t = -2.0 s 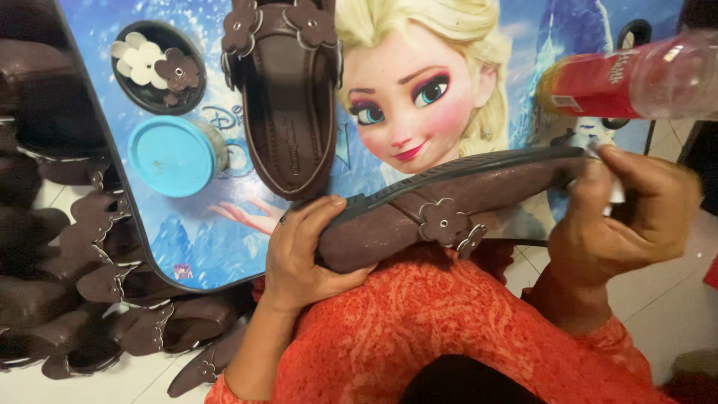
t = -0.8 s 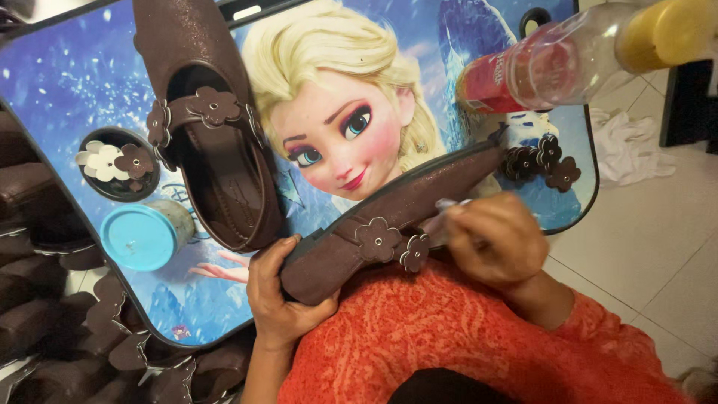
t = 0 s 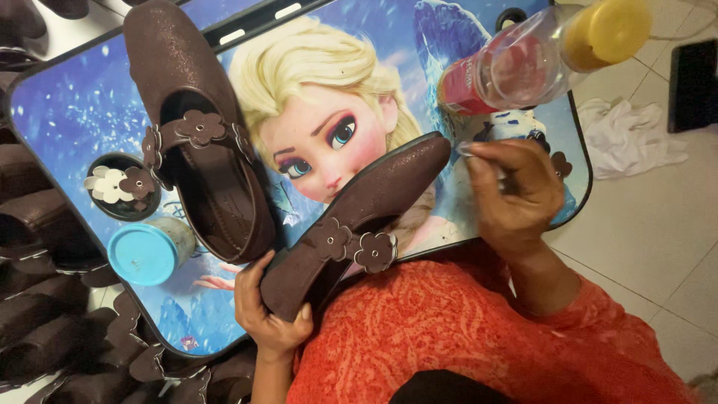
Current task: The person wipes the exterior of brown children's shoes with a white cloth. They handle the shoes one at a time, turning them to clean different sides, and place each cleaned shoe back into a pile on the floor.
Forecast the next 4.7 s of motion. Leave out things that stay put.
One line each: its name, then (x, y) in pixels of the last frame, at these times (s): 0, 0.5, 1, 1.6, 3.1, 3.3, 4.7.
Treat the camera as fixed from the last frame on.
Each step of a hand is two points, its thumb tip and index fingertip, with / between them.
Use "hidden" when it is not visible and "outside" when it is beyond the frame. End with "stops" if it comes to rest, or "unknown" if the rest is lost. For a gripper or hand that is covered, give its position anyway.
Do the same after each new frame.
brown shoe with flower strap: (353, 224) (352, 224) (360, 213) (367, 162) (399, 17) stops
brown shoe with flower strap: (200, 132) (200, 132) (200, 132) (200, 132) (200, 132) (200, 132) (254, 173)
small white wiping cloth: (466, 150) (453, 140) (377, 240) (490, 182) hidden hidden hidden
plastic bottle with red label and yellow cap: (533, 62) (533, 62) (533, 62) (533, 62) hidden hidden (545, 41)
left hand: (314, 296)/(268, 256) (316, 295)/(269, 255) (323, 288)/(277, 248) (300, 258)/(312, 217) (310, 214)/(260, 201) (308, 209)/(247, 196) (260, 253)/(254, 228)
right hand: (470, 155)/(474, 149) (454, 149)/(454, 135) (399, 245)/(386, 238) (497, 184)/(501, 180) unknown

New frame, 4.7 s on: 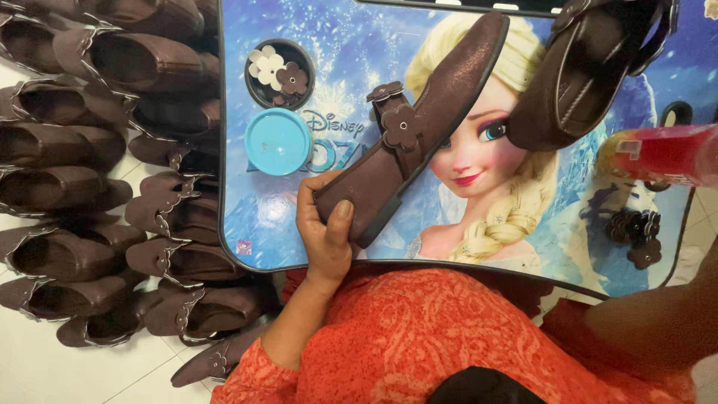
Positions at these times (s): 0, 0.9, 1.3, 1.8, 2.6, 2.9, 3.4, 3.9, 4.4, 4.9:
brown shoe with flower strap: (413, 132) (423, 168) (431, 169) (437, 169) (404, 163) (401, 157) (401, 160) (404, 187) (407, 189) (392, 177)
small white wiping cloth: hidden (409, 200) (528, 189) (426, 240) (448, 200) (436, 208) (416, 220) (397, 232) (384, 308) (461, 147)
left hand: (346, 207)/(339, 183) (358, 235)/(328, 227) (371, 249)/(340, 242) (375, 266)/(356, 267) (389, 252)/(314, 210) (393, 245)/(316, 200) (376, 241)/(338, 215) (366, 252)/(355, 254) (364, 248)/(356, 254) (374, 288)/(336, 208)
right hand: (646, 176)/(669, 164) (427, 220)/(410, 208) (518, 189)/(532, 172) (439, 251)/(430, 235) (444, 196)/(443, 183) (383, 196)/(378, 189) (395, 260)/(380, 254) (410, 252)/(393, 226) (417, 321)/(391, 301) (465, 155)/(458, 139)

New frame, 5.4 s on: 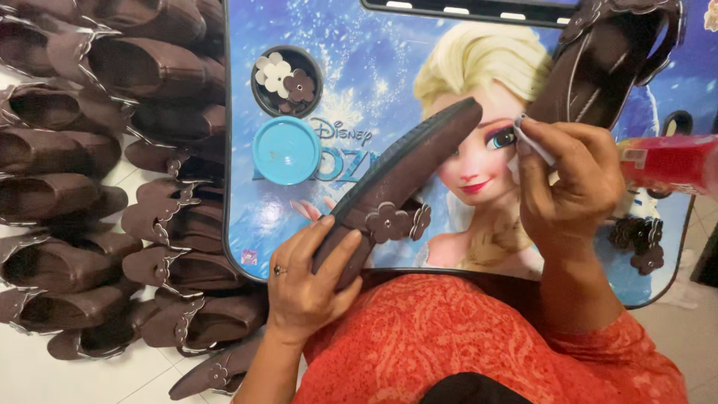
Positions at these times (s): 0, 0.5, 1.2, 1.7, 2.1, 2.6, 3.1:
brown shoe with flower strap: (395, 193) (390, 193) (381, 192) (378, 193) (374, 186) (374, 187) (421, 161)
small white wiping cloth: (530, 139) (423, 170) (465, 131) (509, 128) (464, 120) (474, 126) (495, 170)
left hand: (353, 269)/(351, 228) (350, 265)/(361, 239) (346, 264)/(347, 232) (306, 248)/(309, 204) (298, 220)/(311, 190) (295, 216)/(308, 196) (353, 209)/(387, 188)
right hand: (524, 143)/(527, 127) (444, 183)/(430, 165) (471, 143)/(472, 117) (504, 130)/(499, 111) (471, 126)/(463, 104) (483, 138)/(480, 115) (492, 169)/(498, 154)

